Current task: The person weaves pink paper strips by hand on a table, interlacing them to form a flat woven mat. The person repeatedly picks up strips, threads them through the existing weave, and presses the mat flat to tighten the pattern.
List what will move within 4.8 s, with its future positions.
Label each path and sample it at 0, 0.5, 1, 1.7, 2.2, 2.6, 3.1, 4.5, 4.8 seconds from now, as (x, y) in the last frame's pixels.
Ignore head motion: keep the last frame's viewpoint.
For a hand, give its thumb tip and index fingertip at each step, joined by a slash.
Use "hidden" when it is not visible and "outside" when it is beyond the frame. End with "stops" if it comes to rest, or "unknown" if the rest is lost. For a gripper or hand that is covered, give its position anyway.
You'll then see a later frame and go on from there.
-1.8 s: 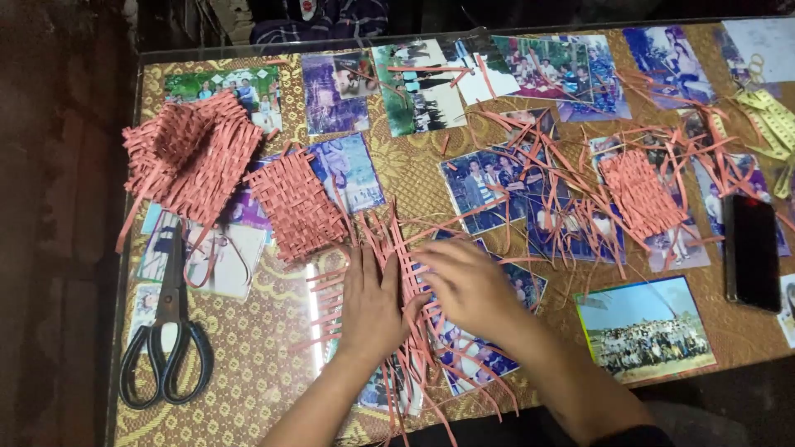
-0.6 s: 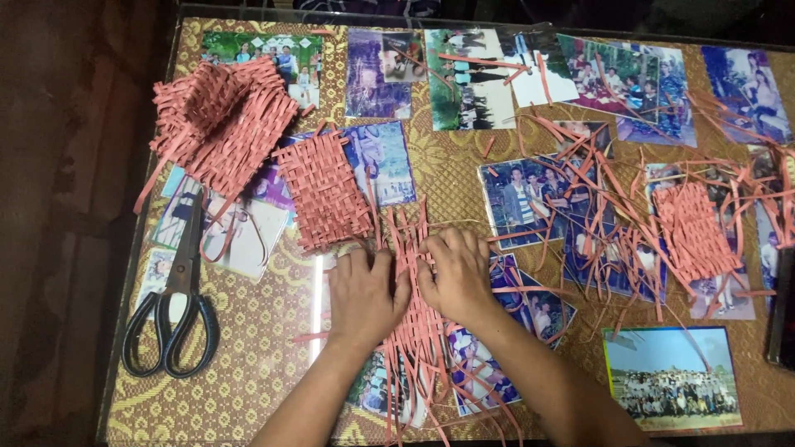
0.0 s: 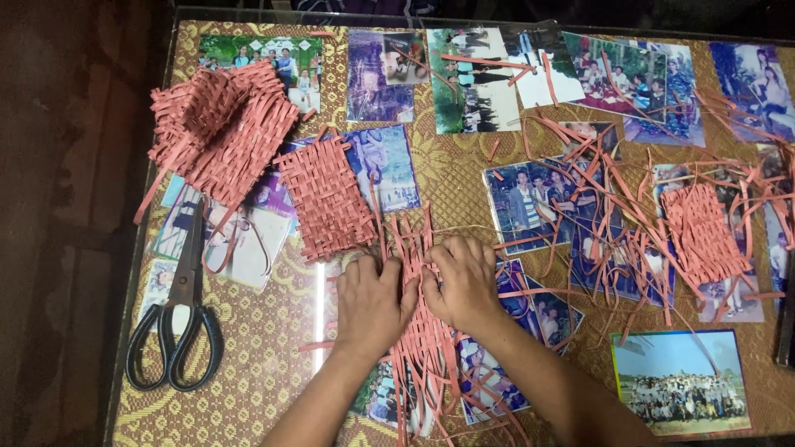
pink woven paper mat with long loose strip ends: (415, 307) (418, 306) (421, 311) (417, 312) (418, 311) (422, 313) (416, 311) (429, 310) (438, 311)
left hand: (417, 284)/(396, 268) (417, 287)/(396, 271) (424, 287)/(420, 264) (425, 282)/(410, 273) (427, 282)/(411, 272) (427, 285)/(419, 266) (418, 280)/(418, 261) (436, 277)/(428, 249) (443, 282)/(427, 251)
right hand: (429, 273)/(432, 262) (429, 272)/(432, 264) (431, 272)/(425, 251) (433, 277)/(432, 265) (435, 276)/(433, 265) (437, 280)/(436, 270) (433, 254)/(426, 246) (447, 258)/(440, 243) (468, 291)/(484, 251)

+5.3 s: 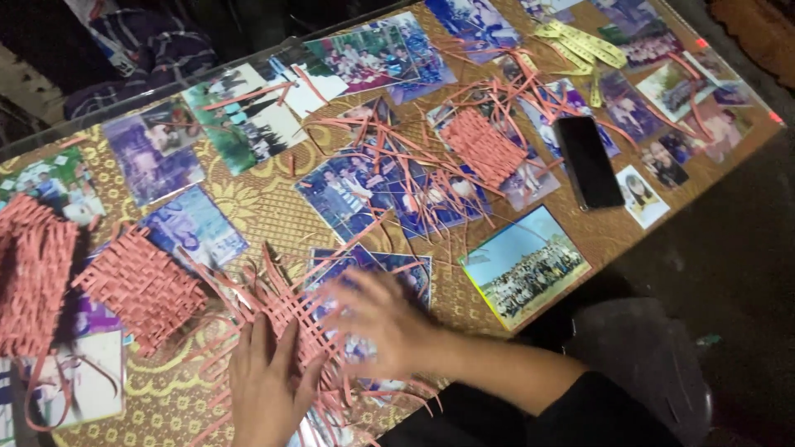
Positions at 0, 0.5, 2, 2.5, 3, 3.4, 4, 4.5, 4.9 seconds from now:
pink woven paper mat with long loose strip ends: (294, 333) (292, 334) (301, 322) (308, 324) (307, 321) (302, 320) (299, 321) (307, 329) (308, 332)
left hand: (322, 363)/(293, 322) (320, 344)/(286, 306) (313, 382)/(319, 345) (302, 391)/(318, 355) (302, 394)/(319, 353) (306, 389)/(318, 353) (340, 360)/(315, 342) (323, 386)/(324, 365) (325, 376)/(326, 372)
right hand: (335, 378)/(319, 328) (366, 416)/(335, 391) (377, 379)/(371, 367) (363, 331)/(341, 332) (366, 339)/(341, 338) (354, 340)/(334, 336) (339, 346)/(332, 331) (349, 349)/(346, 350) (352, 354)/(341, 348)

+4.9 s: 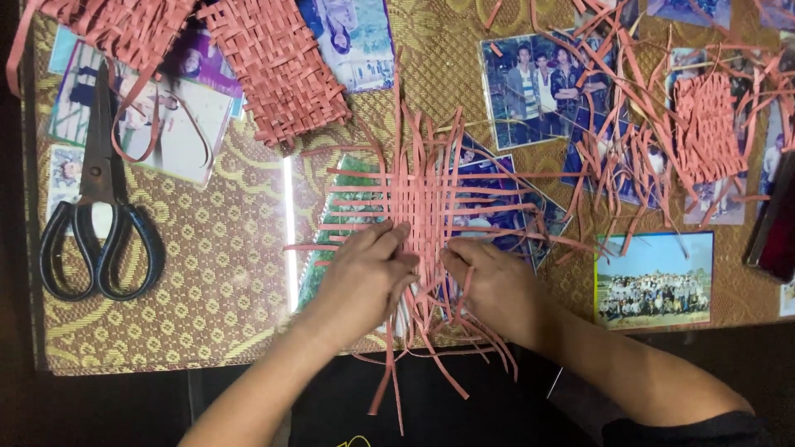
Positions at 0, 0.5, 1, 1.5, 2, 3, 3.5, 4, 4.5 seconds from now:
pink woven paper mat with long loose strip ends: (419, 223) (428, 221) (426, 217) (440, 217) (436, 212) (465, 253) (448, 242) (463, 224) (464, 207)
left hand: (419, 279)/(416, 273) (415, 268)/(420, 263) (421, 266)/(422, 261) (408, 278)/(418, 258) (387, 261)/(380, 225) (469, 359)/(475, 322) (481, 346)/(476, 294) (455, 276)/(464, 252) (458, 282)/(460, 235)
right hand: (453, 272)/(443, 259) (460, 269)/(447, 248) (460, 268)/(449, 251) (474, 266)/(465, 251) (431, 269)/(434, 241) (606, 282)/(605, 274) (482, 328)/(485, 294) (510, 322)/(497, 310) (574, 286)/(570, 275)

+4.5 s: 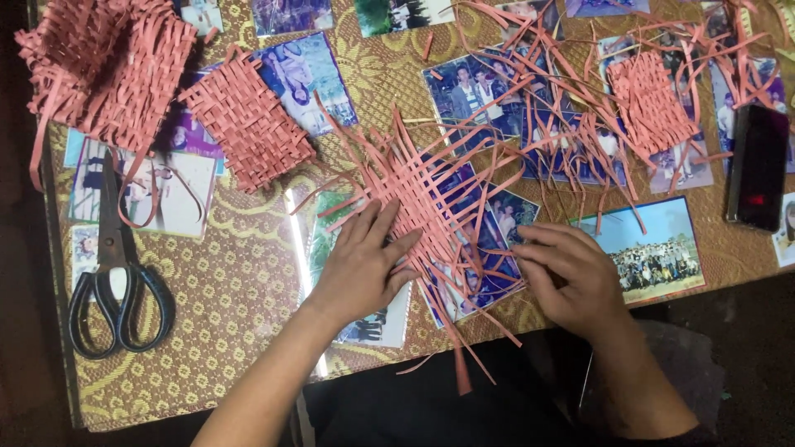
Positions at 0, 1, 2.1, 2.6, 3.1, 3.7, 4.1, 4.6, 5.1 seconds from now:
pink woven paper mat with long loose strip ends: (415, 209) (405, 235) (405, 236) (401, 235) (397, 232) (392, 222) (380, 218) (372, 231) (348, 237)
left hand: (421, 276)/(417, 234) (407, 222)/(414, 190) (400, 226)/(390, 205) (378, 254)/(372, 221) (383, 275)/(385, 255) (363, 267)/(384, 245) (371, 258)/(370, 245) (355, 280)/(364, 254) (300, 293)/(308, 276)
right hand: (520, 259)/(513, 249) (429, 257)/(431, 240) (436, 269)/(422, 253) (433, 273)/(420, 249) (436, 262)/(415, 252) (436, 250)/(411, 237) (419, 234)/(399, 235) (412, 248)/(390, 245) (416, 246)/(387, 247)

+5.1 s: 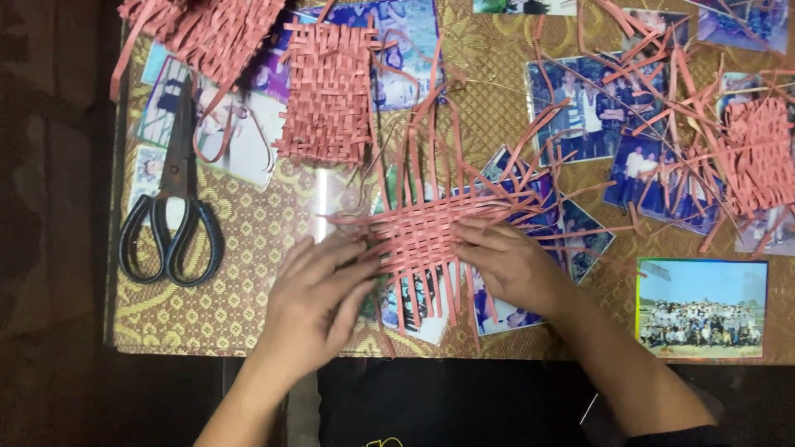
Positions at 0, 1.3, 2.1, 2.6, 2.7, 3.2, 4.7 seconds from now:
pink woven paper mat with long loose strip ends: (420, 235) (432, 233) (431, 231) (437, 232) (437, 232) (437, 235) (441, 241)
left hand: (369, 286)/(379, 270) (443, 406)/(462, 379) (415, 273)/(419, 264) (412, 273)/(416, 263) (412, 273)/(415, 258) (406, 280)/(415, 255) (409, 307)/(415, 273)
right hand: (480, 257)/(451, 252) (486, 257)/(458, 249) (465, 256)/(455, 246) (442, 300)/(433, 293) (440, 296)/(431, 289) (436, 321)/(429, 309) (428, 330)/(405, 315)

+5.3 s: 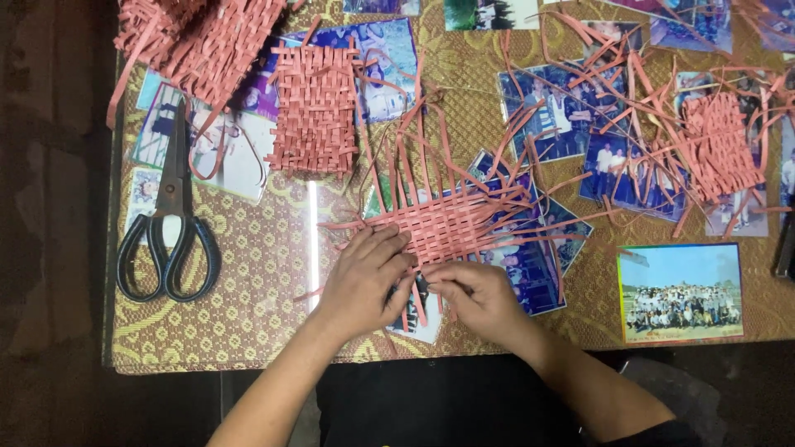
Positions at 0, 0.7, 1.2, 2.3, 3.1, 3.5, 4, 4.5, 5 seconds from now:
pink woven paper mat with long loose strip ends: (436, 230) (457, 237) (468, 211) (445, 213) stops
left hand: (412, 278)/(412, 264) (425, 320)/(425, 291) (443, 236)/(454, 248) (426, 249)/(422, 248) (424, 246)/(431, 271) (422, 246)/(433, 287) (415, 241)/(418, 229) (413, 236)/(430, 237) (416, 238)/(437, 237)
right hand: (439, 282)/(426, 276) (484, 285)/(470, 275) (479, 273)/(471, 267) (445, 258)/(438, 260) (443, 256)/(441, 265) (441, 255)/(438, 262) (442, 266)/(435, 260) (441, 263)/(438, 261) (441, 260)/(441, 259)

